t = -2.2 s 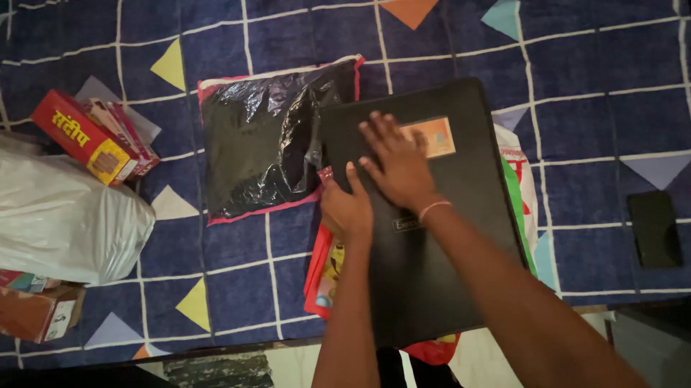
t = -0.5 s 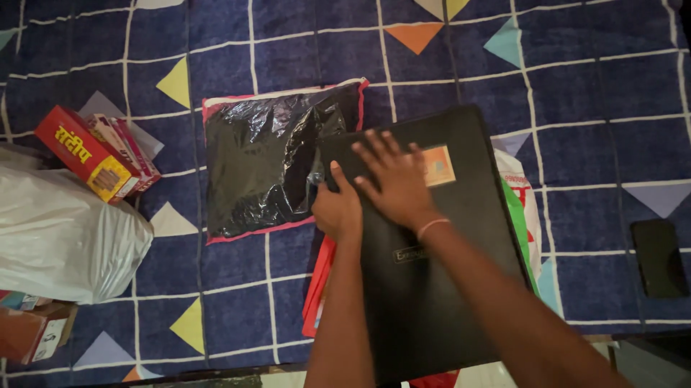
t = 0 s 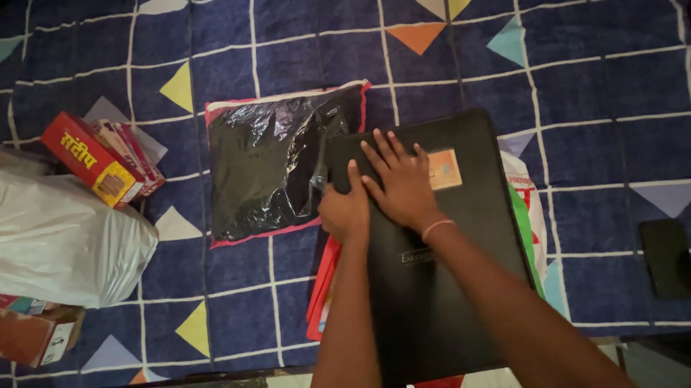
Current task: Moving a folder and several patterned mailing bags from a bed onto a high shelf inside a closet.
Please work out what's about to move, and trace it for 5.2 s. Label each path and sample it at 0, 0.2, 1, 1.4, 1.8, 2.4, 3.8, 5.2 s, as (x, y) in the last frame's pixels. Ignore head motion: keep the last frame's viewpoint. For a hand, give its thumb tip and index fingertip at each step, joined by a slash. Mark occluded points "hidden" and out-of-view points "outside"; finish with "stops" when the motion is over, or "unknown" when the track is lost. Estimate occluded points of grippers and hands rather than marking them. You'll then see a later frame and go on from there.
black executive document folder: (430, 246) (428, 246) (433, 243) (436, 238) (440, 228) (440, 223) (404, 218) (397, 200)
left hand: (353, 162)/(341, 186) (354, 161)/(341, 184) (352, 160)/(342, 185) (348, 163)/(333, 185) (345, 167)/(336, 193) (345, 171)/(333, 197) (325, 187)/(289, 166) (326, 193)/(277, 176)
right hand: (364, 180)/(366, 142) (407, 169)/(419, 129) (396, 180)/(421, 136) (394, 195)/(413, 150) (386, 211)/(404, 167) (427, 201)/(443, 159) (412, 170)/(427, 130) (477, 163)/(521, 131)

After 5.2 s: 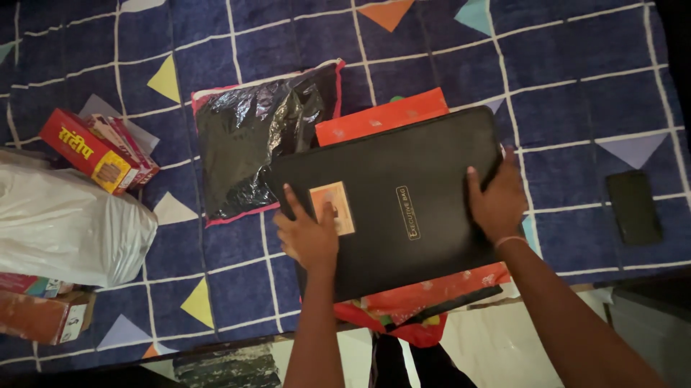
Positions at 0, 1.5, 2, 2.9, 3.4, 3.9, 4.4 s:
black executive document folder: (395, 207) (409, 223) (401, 230) (374, 234) (320, 242) outside hidden
left hand: (330, 201)/(285, 186) (306, 198)/(293, 187) (305, 208)/(257, 212) (264, 201)/(237, 212) (192, 251)/(207, 222) outside/(30, 325) outside
right hand: (467, 172)/(505, 143) (401, 198)/(422, 140) (416, 176)/(457, 165) (422, 172)/(428, 186) (408, 180)/(440, 195) unknown

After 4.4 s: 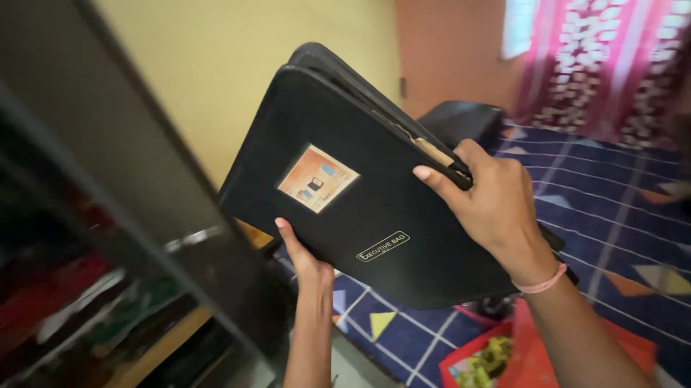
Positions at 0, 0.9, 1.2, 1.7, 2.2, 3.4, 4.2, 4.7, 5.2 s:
black executive document folder: (378, 205) (140, 204) (89, 198) (28, 137) (2, 125) outside outside outside outside
left hand: (279, 221)/(299, 206) (21, 308)/(59, 270) outside/(7, 278) outside outside outside outside outside outside
right hand: (419, 170)/(458, 173) (74, 139)/(139, 124) outside/(58, 112) outside outside (19, 5)/(65, 3) (30, 40)/(38, 51) outside outside

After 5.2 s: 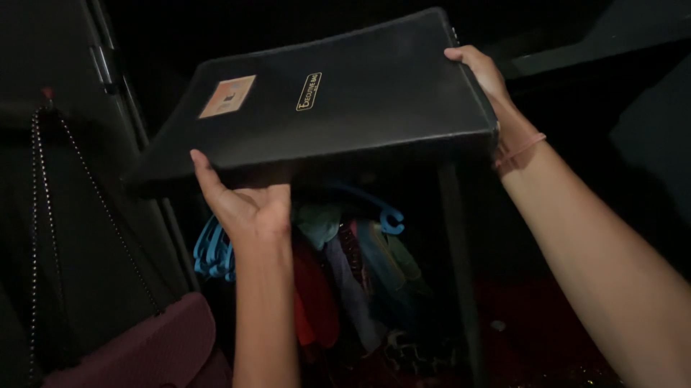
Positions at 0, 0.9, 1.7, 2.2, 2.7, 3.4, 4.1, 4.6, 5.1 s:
black executive document folder: (320, 108) (314, 96) (309, 71) (298, 67) (303, 66) (296, 63) (287, 67) (277, 70) (272, 67)
left hand: (195, 154)/(228, 136) (201, 118)/(224, 94) (214, 96)/(233, 81) (219, 90)/(202, 118) (239, 84)/(151, 99) (213, 91)/(123, 105) (183, 87)/(118, 103) (183, 102)/(119, 102) (186, 101)/(121, 102)
right hand: (452, 48)/(435, 61) (442, 39)/(427, 51) (439, 32)/(429, 44) (444, 43)/(407, 53) (447, 43)/(442, 37) (421, 52)/(445, 67) (414, 37)/(435, 65) (391, 52)/(399, 55) (380, 52)/(391, 42)

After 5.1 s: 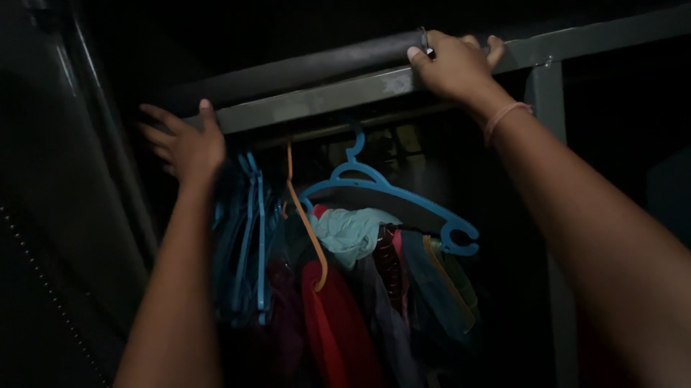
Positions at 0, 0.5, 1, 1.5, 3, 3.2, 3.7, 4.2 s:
left hand: (207, 104)/(142, 105) (240, 103)/(196, 75) (239, 104)/(193, 76) (240, 104)/(192, 77) (230, 102)/(184, 77) (230, 104)/(184, 78) (231, 101)/(188, 76) (232, 97)/(191, 71)
right hand: (414, 53)/(425, 44) (411, 57)/(420, 21) (413, 57)/(428, 20) (406, 60)/(431, 21) (395, 76)/(422, 44) (393, 76)/(420, 45) (396, 77)/(415, 47) (392, 79)/(425, 25)

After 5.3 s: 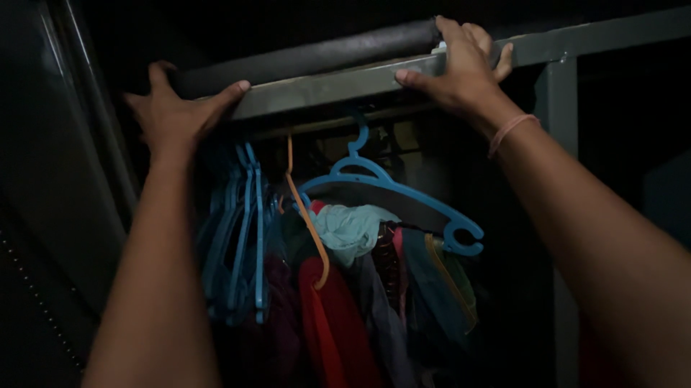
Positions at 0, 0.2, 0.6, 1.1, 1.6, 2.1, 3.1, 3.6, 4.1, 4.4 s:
black executive document folder: (304, 58) (306, 61) (318, 66) (322, 65) (322, 64) (318, 69) (318, 76) (281, 84) stops
left hand: (238, 97)/(156, 59) (245, 96)/(169, 61) (327, 97)/(315, 69) (333, 96)/(306, 64) (314, 89)/(266, 55) (243, 91)/(142, 66) (300, 92)/(279, 64) (391, 122)/(380, 74) (421, 118)/(408, 66) (483, 117)/(464, 67)
right hand: (400, 83)/(440, 21) (399, 86)/(440, 25) (401, 89)/(452, 22) (406, 89)/(445, 23) (405, 89)/(442, 25) (402, 89)/(443, 35) (406, 96)/(424, 54) (405, 123)/(400, 69) (425, 106)/(417, 61) (487, 118)/(483, 62)

